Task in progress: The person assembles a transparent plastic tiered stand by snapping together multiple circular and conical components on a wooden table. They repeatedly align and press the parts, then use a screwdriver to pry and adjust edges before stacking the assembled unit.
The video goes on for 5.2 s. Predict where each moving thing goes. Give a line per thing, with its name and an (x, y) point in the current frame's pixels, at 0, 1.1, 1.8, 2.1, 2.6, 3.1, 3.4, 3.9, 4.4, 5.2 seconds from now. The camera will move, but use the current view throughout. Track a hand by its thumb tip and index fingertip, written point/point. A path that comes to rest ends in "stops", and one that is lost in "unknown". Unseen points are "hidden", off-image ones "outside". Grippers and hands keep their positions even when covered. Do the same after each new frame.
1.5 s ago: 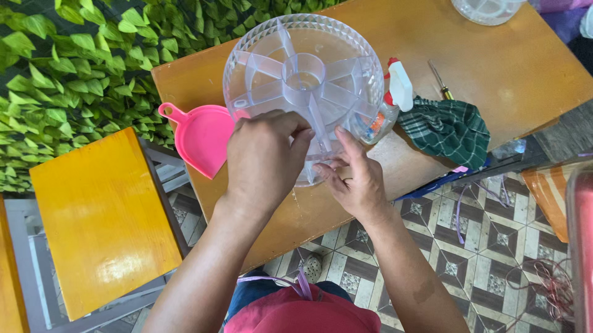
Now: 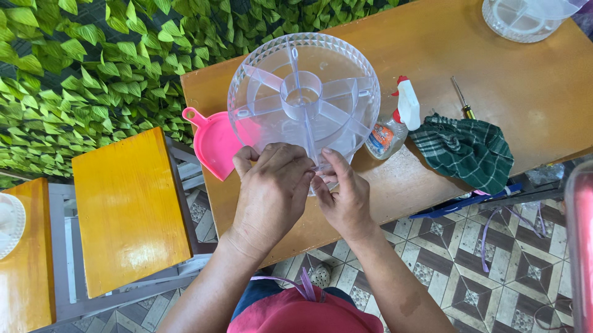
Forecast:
clear tiered stand with wide hub: (304, 104) (301, 106) (313, 110) (312, 108) (230, 103) (91, 127) (87, 141) (105, 145) (95, 157) (95, 157)
left hand: (306, 177)/(308, 167) (299, 181)/(305, 158) (276, 173)/(240, 144) (260, 141)/(259, 126) (178, 158)/(173, 144) (53, 186)/(42, 171) (54, 195)/(44, 182) (62, 194)/(56, 185) (92, 215)/(75, 209) (379, 198)/(362, 155)
right hand: (310, 177)/(328, 149) (313, 178)/(339, 151) (353, 171)/(375, 148) (335, 177)/(334, 171) (290, 166)/(290, 161) (158, 164)/(159, 162) (148, 166)/(150, 165) (158, 170)/(161, 168) (167, 189)/(178, 170) (417, 227)/(415, 216)

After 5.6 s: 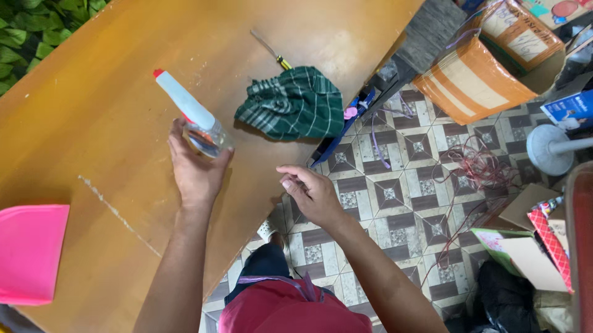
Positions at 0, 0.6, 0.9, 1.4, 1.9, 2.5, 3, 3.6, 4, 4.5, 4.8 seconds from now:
clear tiered stand with narrow hub: outside outside outside outside outside outside outside (59, 51) (29, 150) outside outside
spray bottle: (197, 122) outside outside outside stops
yellow and black screwdriver: (274, 54) (274, 54) (274, 54) (274, 54) (274, 54) (274, 54) (274, 54) (274, 54) (274, 54) (274, 54) (243, 76)
left hand: (235, 151)/(173, 117) (88, 150)/(5, 138) (27, 168)/outside (85, 177)/(42, 186) (256, 35)/(243, 21) outside outside (87, 132)/(86, 130) (124, 215)/(116, 211) (204, 209)/(188, 214) (259, 154)/(246, 133)
right hand: (286, 183)/(282, 169) (175, 169)/(163, 156) (119, 197)/(90, 177) (126, 184)/(93, 165) (314, 13)/(309, 7) (320, 10)/(315, 1) outside (200, 142)/(196, 112) (204, 179)/(192, 151) (252, 93)/(248, 84) (246, 86)/(249, 72)

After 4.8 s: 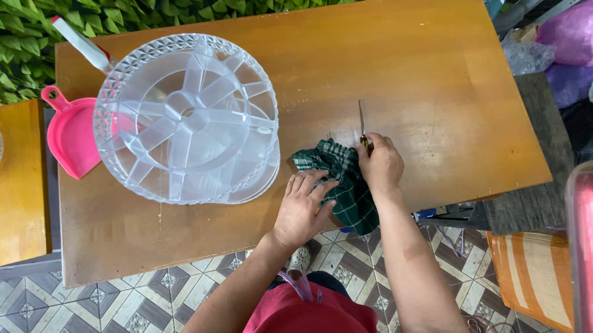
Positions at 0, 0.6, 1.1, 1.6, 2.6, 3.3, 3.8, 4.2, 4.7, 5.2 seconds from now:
clear tiered stand with narrow hub: (193, 122) (193, 122) (193, 122) (207, 122) (246, 122) (246, 124) (248, 126) (246, 129) (252, 130) (244, 114)
yellow and black screwdriver: (363, 132) (316, 204) (283, 229) (391, 156) (367, 125) (367, 132) (372, 138) (370, 131) (395, 124) (317, 216)
left hand: (331, 204)/(334, 183) (285, 205)/(283, 199) (259, 235)/(261, 226) (255, 141)/(263, 115) (300, 136)/(308, 122) (300, 136)/(308, 123) (300, 138)/(309, 126) (296, 139)/(309, 128) (303, 140)/(312, 128) (196, 155)/(195, 142)
right hand: (360, 143)/(370, 135) (323, 205)/(320, 199) (288, 227)/(282, 217) (354, 154)/(334, 153) (330, 128)/(324, 125) (319, 139)/(318, 130) (325, 141)/(315, 133) (332, 142)/(310, 136) (337, 137)/(328, 134) (315, 204)/(305, 201)

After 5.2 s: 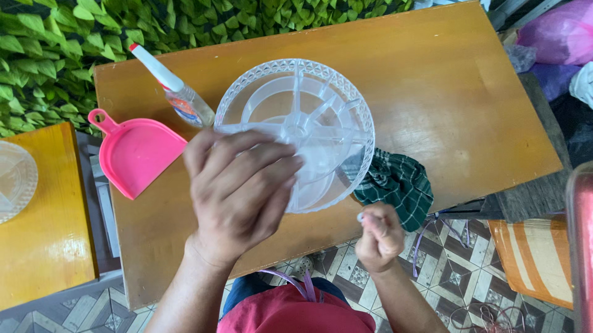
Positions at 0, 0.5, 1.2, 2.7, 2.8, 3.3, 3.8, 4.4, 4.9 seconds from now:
clear tiered stand with narrow hub: (296, 135) (296, 135) (296, 135) (321, 127) (315, 125) (302, 131) (311, 128) stops
yellow and black screwdriver: (372, 228) hidden hidden hidden hidden (412, 161) (443, 128) (444, 140) (448, 113)
small clear plastic ring: (360, 217) (223, 210) hidden (140, 156) stops
left hand: (281, 180)/(284, 169) (213, 220)/(213, 212) (128, 148)/(136, 143) (312, 201)/(297, 197) (294, 212)/(282, 201) (335, 141)/(342, 115) (363, 131)/(371, 107) stops
right hand: (366, 215)/(364, 214) (229, 227)/(210, 216) (193, 201)/(171, 182) (365, 156)/(372, 147) (367, 160)/(373, 149) (421, 164)/(413, 160) (400, 133)/(388, 136) (396, 138)/(392, 129) (397, 130)/(384, 131)

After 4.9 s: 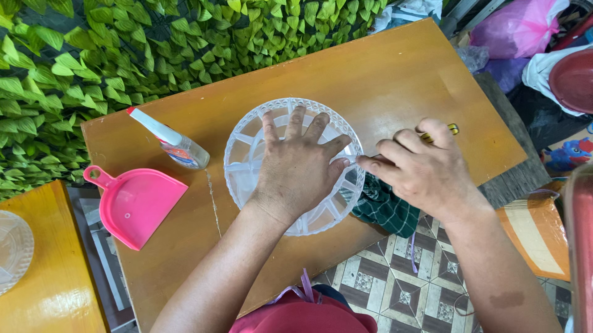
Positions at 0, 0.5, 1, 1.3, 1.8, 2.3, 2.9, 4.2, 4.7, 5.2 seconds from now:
clear tiered stand with narrow hub: (294, 166) (295, 166) (293, 166) (294, 165) (293, 164) (290, 159) (290, 159) (294, 161) (301, 153) (273, 166)
yellow and black screwdriver: (419, 139) (421, 162) (419, 157) (418, 149) (420, 146) hidden hidden hidden hidden (388, 168)
small clear plastic ring: hidden hidden hidden hidden hidden (327, 248) (170, 254) (125, 205) stops
left hand: (344, 164)/(345, 141) (346, 164)/(347, 139) (345, 163)/(345, 140) (346, 162)/(346, 140) (345, 165)/(345, 140) (268, 203)/(272, 188) (178, 256)/(178, 247) (239, 191)/(223, 159) (297, 225)/(286, 223) (244, 184)/(235, 172)
right hand: (376, 161)/(364, 162) (380, 169)/(371, 161) (382, 168)/(367, 164) (387, 165)/(362, 162) (381, 157)/(360, 160) (335, 244)/(329, 247) (196, 258)/(174, 250) (289, 231)/(300, 223) (342, 174)/(344, 170) (389, 167)/(386, 164)

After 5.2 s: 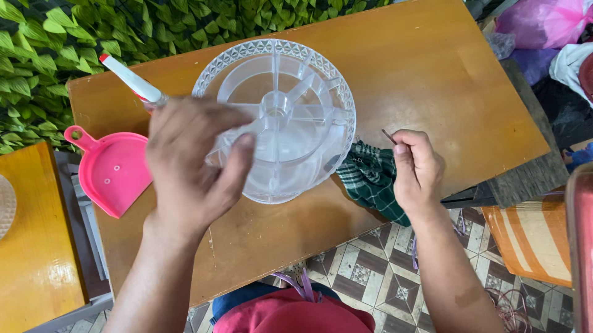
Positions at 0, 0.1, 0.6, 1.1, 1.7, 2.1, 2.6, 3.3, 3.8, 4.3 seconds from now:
clear tiered stand with narrow hub: (275, 120) (275, 120) (280, 131) (286, 126) (283, 131) (284, 131) (283, 133) (280, 122) stops
yellow and black screwdriver: (397, 142) (389, 135) (398, 122) (415, 120) (409, 117) (412, 114) (404, 112) hidden hidden hidden
small clear plastic ring: hidden hidden hidden hidden hidden hidden hidden (320, 208) (186, 219) hidden
left hand: (243, 143)/(234, 129) (296, 130)/(292, 95) (330, 128)/(330, 92) (336, 123)/(336, 86) (332, 124)/(333, 86) (334, 124)/(335, 87) (330, 125)/(334, 85) (273, 156)/(272, 136) (193, 220)/(191, 213) (105, 179)/(101, 182)
right hand: (398, 141)/(395, 139) (395, 136)/(390, 134) (365, 132)/(354, 128) (370, 126)/(364, 122) (370, 133)/(358, 129) (378, 126)/(356, 129) (370, 123)/(339, 131) (332, 206)/(320, 208) (206, 222)/(178, 212) (184, 210)/(168, 193)

